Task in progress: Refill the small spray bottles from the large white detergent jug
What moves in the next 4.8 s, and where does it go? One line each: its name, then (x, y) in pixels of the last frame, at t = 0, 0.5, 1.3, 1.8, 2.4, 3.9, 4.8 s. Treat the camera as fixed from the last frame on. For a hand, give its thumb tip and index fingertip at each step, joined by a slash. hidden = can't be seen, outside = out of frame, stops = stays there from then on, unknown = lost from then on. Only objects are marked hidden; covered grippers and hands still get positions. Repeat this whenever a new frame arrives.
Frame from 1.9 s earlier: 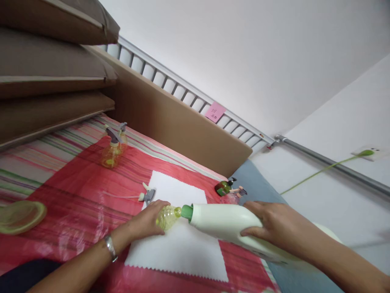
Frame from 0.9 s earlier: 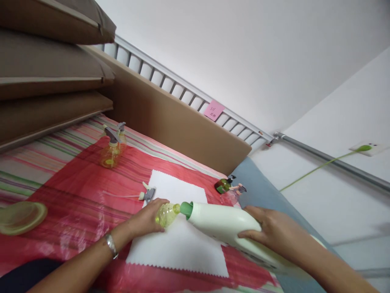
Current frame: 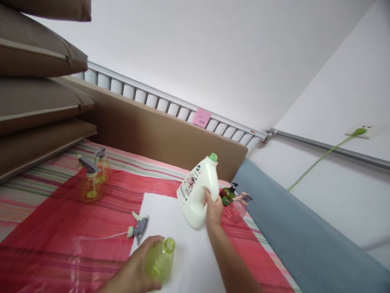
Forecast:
large white detergent jug: (197, 192) (186, 188) (182, 189) stops
yellow translucent spray bottle: (160, 260) (161, 261) (151, 269) (153, 260) (155, 257) (154, 257) (156, 251)
gray trigger spray head with tube: (140, 228) (140, 228) (138, 230) (167, 207) (220, 231) (161, 232) (163, 229)
left hand: (156, 288)/(163, 240) (161, 292)/(164, 241) outside/(156, 250) (151, 291)/(157, 242) (153, 284)/(158, 238) (160, 273)/(162, 232) (168, 249)/(164, 233)
right hand: (206, 190)/(208, 194) (189, 194)/(196, 193) (134, 220)/(143, 229) (169, 196)/(174, 200) (224, 224)/(225, 221) (162, 236)/(159, 237) (162, 233)/(163, 235)

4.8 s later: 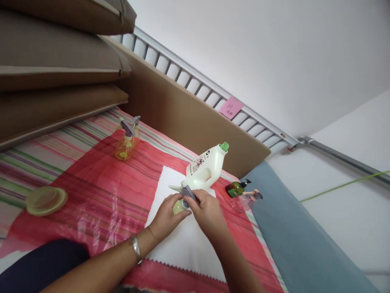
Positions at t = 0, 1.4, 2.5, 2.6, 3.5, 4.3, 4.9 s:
yellow translucent spray bottle: (179, 208) (173, 216) (174, 216) (174, 216) (172, 216) (175, 213) (170, 217)
left hand: (189, 210)/(186, 197) (190, 212)/(194, 203) (189, 207)/(192, 202) (189, 208)/(192, 200) (189, 214)/(186, 196) (190, 213)/(188, 197) (187, 207)/(192, 203)

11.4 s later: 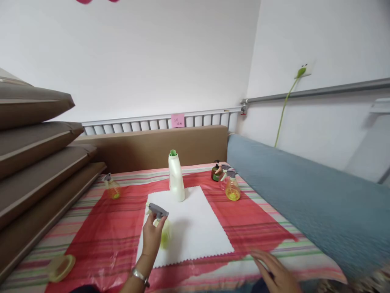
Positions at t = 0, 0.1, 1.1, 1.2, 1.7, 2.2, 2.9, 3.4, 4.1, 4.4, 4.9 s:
yellow translucent spray bottle: (165, 234) (171, 233) (184, 232) (183, 234) (184, 236) (176, 230) (178, 220) (184, 215) (169, 224) (161, 229) (160, 226)
gray trigger spray head with tube: (157, 211) (164, 209) (183, 207) (182, 207) (178, 211) (161, 208) (154, 195) (101, 210) (156, 211) (151, 216) (150, 220)
left hand: (164, 215)/(160, 211) (172, 215)/(167, 212) (187, 218)/(185, 214) (185, 219)/(181, 215) (185, 219)/(182, 213) (169, 210)/(170, 209) (161, 196)/(162, 193) (117, 198)/(116, 200) (168, 213)/(161, 205) (162, 217)/(157, 211) (158, 223)/(156, 220)

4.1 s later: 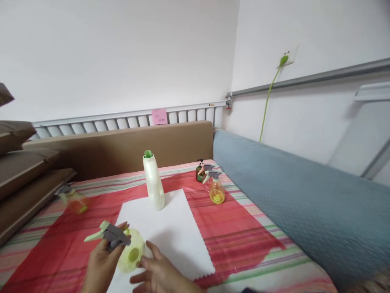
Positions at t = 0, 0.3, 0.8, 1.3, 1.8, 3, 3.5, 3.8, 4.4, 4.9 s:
large white detergent jug: (154, 181) (154, 181) (154, 181) (153, 188) (187, 235) (173, 229) (169, 228) (168, 226) stops
yellow translucent spray bottle: (131, 251) (123, 256) (125, 249) (123, 253) (122, 258) (126, 254) stops
gray trigger spray head with tube: (113, 235) (111, 240) (113, 244) (113, 245) (112, 246) (119, 246) stops
left hand: (129, 237)/(125, 225) (126, 240)/(123, 231) (123, 247)/(123, 241) unknown
right hand: (144, 256)/(145, 243) (145, 262)/(147, 257) (155, 193)/(159, 190) (150, 179)/(154, 179) (167, 217)/(175, 213) (150, 227)/(158, 214) (142, 230)/(154, 215) (141, 229)/(152, 212) (138, 227)/(148, 212) (139, 227)/(149, 211)

